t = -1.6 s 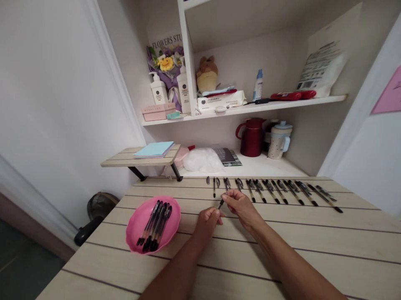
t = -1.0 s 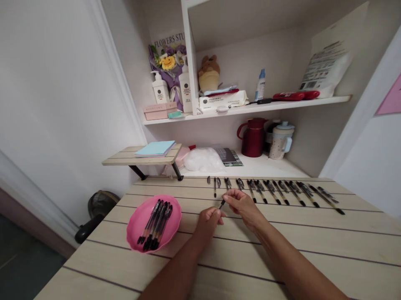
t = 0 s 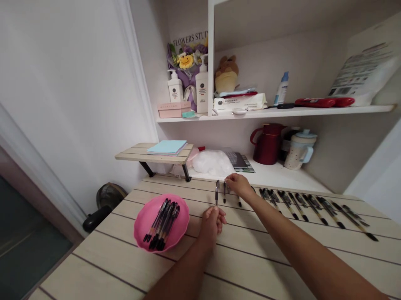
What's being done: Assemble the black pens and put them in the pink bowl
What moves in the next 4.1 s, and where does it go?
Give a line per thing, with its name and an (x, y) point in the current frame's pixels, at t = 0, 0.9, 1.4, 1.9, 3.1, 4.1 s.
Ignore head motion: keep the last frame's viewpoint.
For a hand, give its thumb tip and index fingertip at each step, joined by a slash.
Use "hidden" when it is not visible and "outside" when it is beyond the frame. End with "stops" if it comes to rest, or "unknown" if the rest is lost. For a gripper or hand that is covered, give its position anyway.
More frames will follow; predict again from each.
black pen with clear barrel: (216, 203) (225, 208) (230, 210) (227, 211) (161, 222) hidden
clear pen cap with black clip: (217, 183) (246, 185) (240, 192) (233, 199) (167, 210) hidden
left hand: (217, 207)/(223, 216) (224, 211)/(229, 213) (229, 215)/(234, 217) (228, 216)/(231, 220) (160, 221)/(161, 223) unknown
right hand: (226, 182)/(225, 183) (244, 185)/(240, 184) (238, 194)/(236, 192) (230, 200)/(235, 207) (240, 235)/(240, 240) (242, 233)/(242, 240)

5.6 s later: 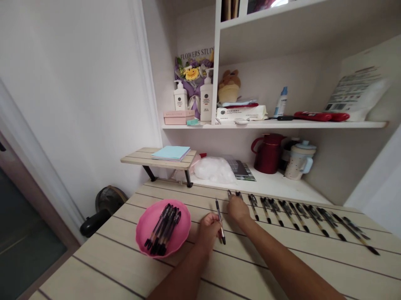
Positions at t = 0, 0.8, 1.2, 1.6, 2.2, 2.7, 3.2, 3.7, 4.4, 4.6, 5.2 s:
black pen with clear barrel: (221, 222) (234, 229) (234, 228) (234, 227) (235, 227) (232, 225) (233, 227) (233, 226) (234, 226) (232, 226) (223, 218)
clear pen cap with black clip: (229, 194) (229, 194) (229, 194) (229, 194) (229, 194) (229, 194) (229, 194) (229, 194) (229, 194) (229, 194) (243, 201)
small silver pen tip cone: hidden (244, 210) (243, 212) (243, 212) (243, 213) (242, 211) (243, 213) (243, 213) (243, 213) (241, 211) (226, 201)
left hand: (223, 224)/(221, 221) (234, 236)/(235, 236) (234, 235)/(235, 236) (235, 235)/(233, 235) (235, 235)/(235, 235) (235, 233)/(232, 233) (235, 234)/(232, 234) (236, 234)/(233, 234) (234, 233)/(233, 233) (233, 232)/(231, 231) (226, 222)/(225, 223)
right hand: (232, 205)/(230, 203) (248, 210)/(245, 209) (244, 213)/(241, 211) (242, 213)/(242, 214) (243, 214)/(241, 216) (246, 212)/(240, 212) (244, 213)/(242, 213) (244, 213)/(242, 213) (243, 215)/(240, 214) (241, 212)/(239, 211) (225, 196)/(223, 192)

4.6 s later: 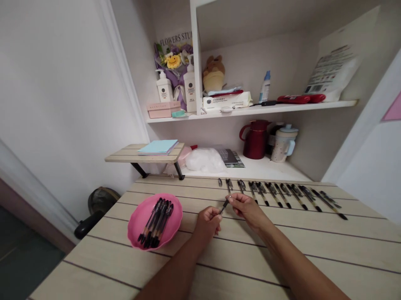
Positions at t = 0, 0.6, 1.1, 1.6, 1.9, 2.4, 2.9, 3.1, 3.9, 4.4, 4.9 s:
black pen with clear barrel: (221, 212) (212, 206) (223, 213) (224, 212) (224, 213) (223, 215) (220, 211) (216, 205) (158, 217) hidden hidden
clear pen cap with black clip: (220, 182) (233, 188) (245, 193) (243, 193) (239, 196) (234, 203) (230, 200) (224, 193) (161, 207) hidden hidden
small silver pen tip cone: (229, 197) (214, 189) (232, 200) (234, 200) hidden hidden hidden hidden hidden hidden hidden
left hand: (222, 217)/(220, 217) (214, 209)/(214, 210) (223, 217)/(224, 218) (225, 219)/(225, 220) (225, 218)/(225, 219) (224, 220)/(224, 221) (222, 217)/(223, 219) (216, 211)/(219, 209) (168, 226)/(168, 220) (216, 215)/(217, 212) (215, 210)/(212, 206)
right hand: (228, 198)/(227, 198) (215, 185)/(213, 181) (244, 191)/(245, 193) (242, 192)/(241, 191) (236, 196)/(237, 196) (230, 204)/(234, 207) (233, 205)/(230, 210) (236, 206)/(229, 211) (228, 211)/(227, 217) (224, 205)/(226, 212) (225, 200)/(226, 201)

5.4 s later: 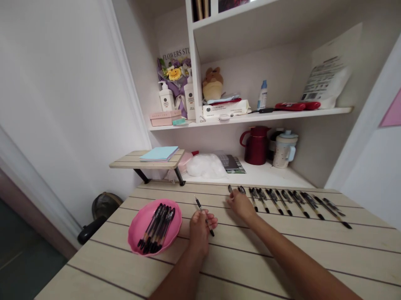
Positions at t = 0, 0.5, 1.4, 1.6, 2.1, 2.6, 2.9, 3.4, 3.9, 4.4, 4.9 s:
black pen with clear barrel: (205, 217) (205, 217) (218, 217) (223, 221) (223, 220) (223, 221) (224, 219) (225, 221) (225, 221) (226, 223) (227, 224)
left hand: (206, 211)/(206, 213) (207, 211)/(209, 213) (220, 219)/(224, 219) (224, 224)/(229, 222) (224, 223)/(229, 223) (224, 224)/(229, 227) (224, 224)/(229, 225) (225, 224)/(229, 225) (225, 225)/(230, 227) (227, 224)/(232, 228) (227, 225)/(234, 231)
right hand: (228, 202)/(230, 202) (233, 193)/(233, 188) (231, 203)/(231, 202) (234, 198)/(234, 194) (230, 203)/(231, 198) (229, 205)/(230, 200) (229, 204)/(226, 202) (229, 206)/(229, 209) (229, 206)/(228, 208) (230, 207)/(227, 207) (233, 207)/(230, 208)

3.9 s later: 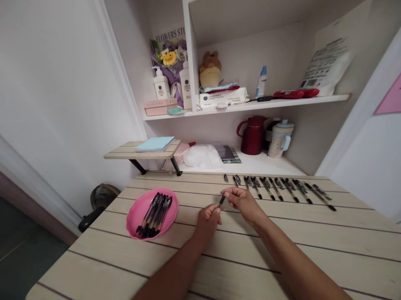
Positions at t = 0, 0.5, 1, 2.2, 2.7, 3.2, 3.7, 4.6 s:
black pen with clear barrel: (219, 207) (220, 208) (222, 209) (221, 209) (221, 208) (220, 209) (212, 205) (225, 212)
clear pen cap with black clip: (226, 178) (226, 178) (226, 178) (226, 178) (226, 178) (226, 178) (233, 182) (247, 191)
small silver pen tip cone: (224, 194) (224, 194) (225, 194) (224, 195) (225, 194) (224, 195) (214, 188) (234, 199)
left hand: (220, 210)/(224, 212) (221, 209)/(226, 213) (221, 210)/(228, 215) (221, 211)/(227, 214) (221, 210)/(227, 214) (221, 209)/(227, 214) (212, 203)/(217, 205) (227, 216)/(231, 216)
right hand: (223, 193)/(223, 195) (224, 193)/(222, 194) (228, 193)/(224, 194) (225, 194)/(225, 195) (225, 194)/(223, 194) (224, 196)/(224, 198) (225, 176)/(226, 177) (249, 191)/(247, 191)

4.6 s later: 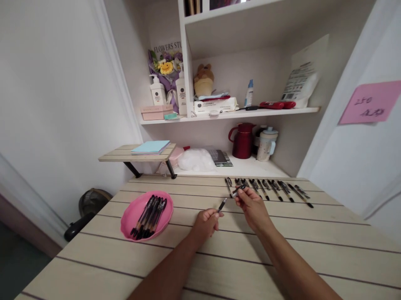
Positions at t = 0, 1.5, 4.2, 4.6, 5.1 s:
black pen with clear barrel: (228, 187) (228, 187) (222, 192) (203, 204) (202, 199)
clear pen cap with black clip: (237, 191) (222, 201) hidden hidden hidden
left hand: (219, 215)/(223, 216) (219, 213)/(222, 218) (210, 233)/(205, 218) (204, 198)/(206, 202) (205, 198)/(209, 202)
right hand: (239, 190)/(238, 191) (221, 203)/(221, 205) (225, 205)/(230, 206) (221, 203)/(224, 210) (231, 184)/(233, 179)

